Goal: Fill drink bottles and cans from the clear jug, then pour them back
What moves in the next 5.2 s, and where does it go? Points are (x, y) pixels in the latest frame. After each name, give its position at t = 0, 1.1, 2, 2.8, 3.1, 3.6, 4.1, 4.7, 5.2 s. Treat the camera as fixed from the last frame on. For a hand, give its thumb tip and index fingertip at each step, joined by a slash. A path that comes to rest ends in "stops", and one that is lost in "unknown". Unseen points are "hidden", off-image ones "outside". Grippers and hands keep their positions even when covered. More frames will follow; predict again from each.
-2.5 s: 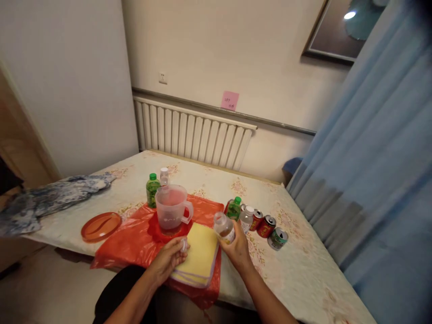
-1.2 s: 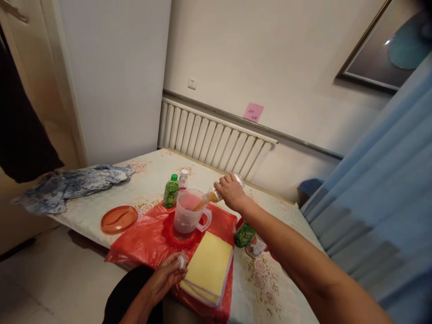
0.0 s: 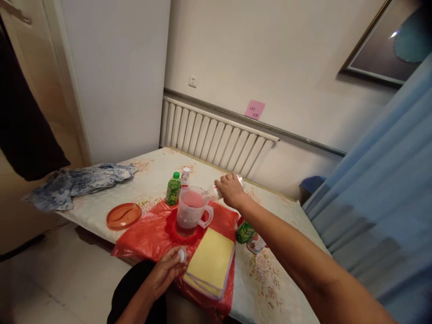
clear bottle with yellow label: (218, 190) (220, 242) (190, 248) (164, 199) stops
white bottle cap: (181, 256) (211, 231) (183, 232) hidden hidden (166, 185) stops
clear bottle with red and white label: (257, 243) (257, 243) (257, 243) (257, 243) (257, 243) (257, 243) (263, 233) (257, 246) (240, 262)
white bottle cap: (271, 225) (271, 225) (271, 225) (271, 225) (271, 225) (271, 225) (271, 223) (261, 233) (240, 251)
left hand: (183, 254)/(185, 248) (213, 236)/(217, 225) (186, 238)/(190, 226) (168, 188)/(167, 183) (169, 190)/(168, 179) (163, 191)/(159, 179) (192, 250)/(191, 242) (219, 262)/(220, 254) (242, 257)/(247, 243)
right hand: (223, 193)/(217, 186) (222, 258)/(221, 235) (199, 271)/(204, 237) (222, 291)/(219, 272) (224, 296)/(220, 277) (243, 282)/(240, 267) (257, 237)/(270, 236) (251, 250)/(260, 243) (236, 274)/(240, 249)

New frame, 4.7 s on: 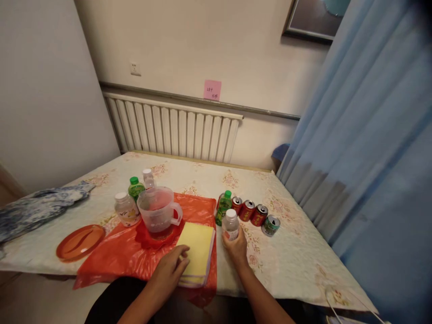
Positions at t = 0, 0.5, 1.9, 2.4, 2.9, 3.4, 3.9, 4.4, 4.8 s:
clear bottle with red and white label: (232, 227) (207, 251) (179, 190) (174, 187) (169, 188) (180, 191) (187, 223) (174, 247) (116, 243)
white bottle cap: (231, 214) (197, 244) (146, 271) (147, 270) (147, 271) (144, 270) (156, 226) (152, 245) (98, 232)
left hand: (187, 258)/(190, 250) (200, 249)/(205, 233) (148, 268)/(155, 258) (149, 268)/(155, 258) (148, 269)/(155, 258) (147, 266)/(152, 258) (159, 230)/(161, 217) (159, 249)/(166, 237) (101, 236)/(108, 225)
right hand: (226, 232)/(234, 223) (208, 263)/(208, 238) (191, 186)/(183, 181) (177, 181)/(173, 180) (169, 182)/(168, 181) (184, 198)/(184, 185) (189, 236)/(187, 222) (179, 262)/(176, 239) (182, 264)/(180, 239)

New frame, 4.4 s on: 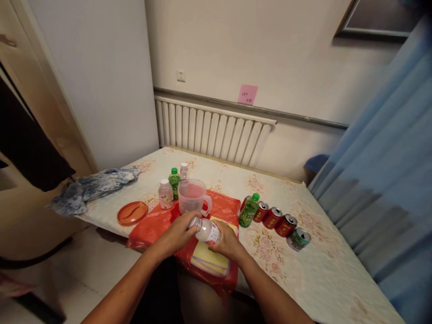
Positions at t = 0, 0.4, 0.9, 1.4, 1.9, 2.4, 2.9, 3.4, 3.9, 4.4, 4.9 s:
clear bottle with red and white label: (207, 231) (161, 217) (155, 209) stops
white bottle cap: (194, 223) (152, 205) (156, 195) (152, 196) (155, 194) (151, 193) stops
green plastic bottle: (248, 211) (248, 211) (249, 210) (250, 208) (241, 210) (219, 225) (218, 191) (218, 180) (213, 174) (212, 172) (213, 176)
green bottle cap: (256, 197) (256, 197) (256, 196) (254, 196) (239, 198) (208, 219) (178, 217) (174, 218) (175, 216) (175, 213) (178, 206)
left hand: (199, 228)/(203, 220) (154, 208)/(158, 201) (156, 199)/(158, 192) (154, 203)/(154, 186) (160, 200)/(160, 190) (210, 223)/(216, 214) (186, 222)/(188, 213) (182, 221)/(184, 215) (182, 219)/(182, 214) (182, 217)/(182, 211) (183, 210)/(183, 204)
right hand: (210, 245)/(208, 225) (211, 248)/(210, 227) (248, 216)/(256, 210) (243, 208)/(251, 209) (235, 217)/(242, 208) (220, 235)/(216, 217) (225, 197)/(221, 184) (218, 177)/(216, 175) (210, 174)/(208, 172) (208, 173)/(205, 171) (212, 179)/(209, 176)

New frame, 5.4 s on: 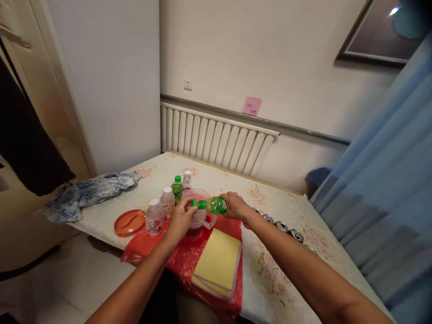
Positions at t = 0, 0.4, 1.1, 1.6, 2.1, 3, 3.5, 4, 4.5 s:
green plastic bottle: (218, 205) (221, 209) (233, 211) (238, 214) (240, 217) (243, 224) (245, 225) stops
green bottle cap: (194, 203) (203, 203) (219, 197) (225, 200) (228, 202) (233, 206) (233, 205) (234, 205) (238, 209)
left hand: (197, 207)/(197, 199) (204, 206)/(207, 199) (220, 199)/(222, 192) (225, 202)/(226, 196) (229, 205)/(230, 197) (232, 208)/(236, 200) (234, 208)/(234, 199) (237, 208)/(235, 198) (237, 210)/(240, 201)
right hand: (225, 214)/(220, 201) (226, 217)/(222, 206) (236, 221)/(232, 211) (238, 223)/(235, 211) unknown

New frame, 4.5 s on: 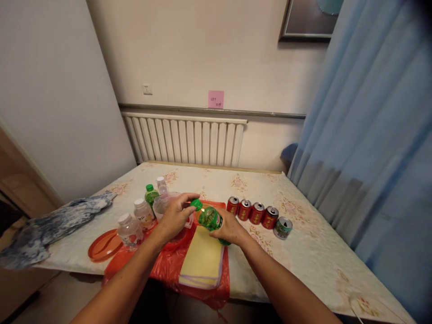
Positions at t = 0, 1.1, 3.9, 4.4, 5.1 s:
green plastic bottle: (211, 220) (190, 192) (175, 189) stops
green bottle cap: (196, 204) (187, 177) (173, 182) stops
teal drink can: (283, 229) (283, 229) (267, 236) (220, 239) (204, 206)
right hand: (211, 233)/(206, 215) (185, 196)/(188, 189) (265, 236)/(272, 226) (219, 244)/(222, 228) (202, 214)/(201, 199)

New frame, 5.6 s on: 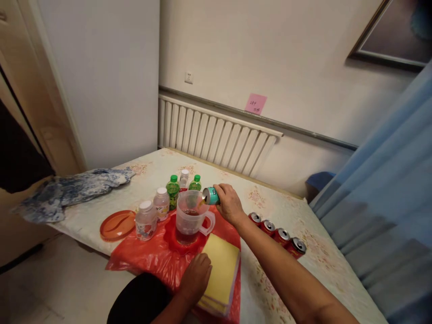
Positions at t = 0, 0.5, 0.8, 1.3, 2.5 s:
right hand: (220, 201)/(213, 186) (214, 192)/(205, 186) (208, 193)/(201, 188) (206, 193)/(199, 190) (215, 199)/(212, 183)

